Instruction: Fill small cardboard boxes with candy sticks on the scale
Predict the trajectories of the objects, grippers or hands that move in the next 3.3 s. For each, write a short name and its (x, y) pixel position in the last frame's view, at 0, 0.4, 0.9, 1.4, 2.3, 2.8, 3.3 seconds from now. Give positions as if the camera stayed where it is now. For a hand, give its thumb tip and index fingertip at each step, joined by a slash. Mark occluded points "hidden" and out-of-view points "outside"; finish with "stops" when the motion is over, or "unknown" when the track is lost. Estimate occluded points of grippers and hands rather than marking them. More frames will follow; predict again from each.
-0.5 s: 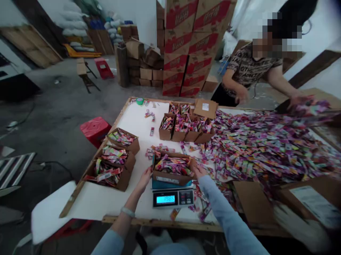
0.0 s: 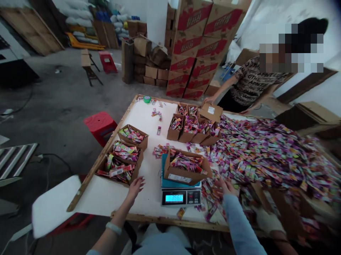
handful of wrapped candy sticks: hidden hidden (214, 176) (219, 154) hidden hidden hidden
left hand: (143, 177)/(143, 178) (147, 178)/(147, 179) (152, 195)/(151, 195) (152, 181)/(152, 179) (141, 201)/(141, 200) (151, 201)/(149, 201) (144, 197)/(144, 195)

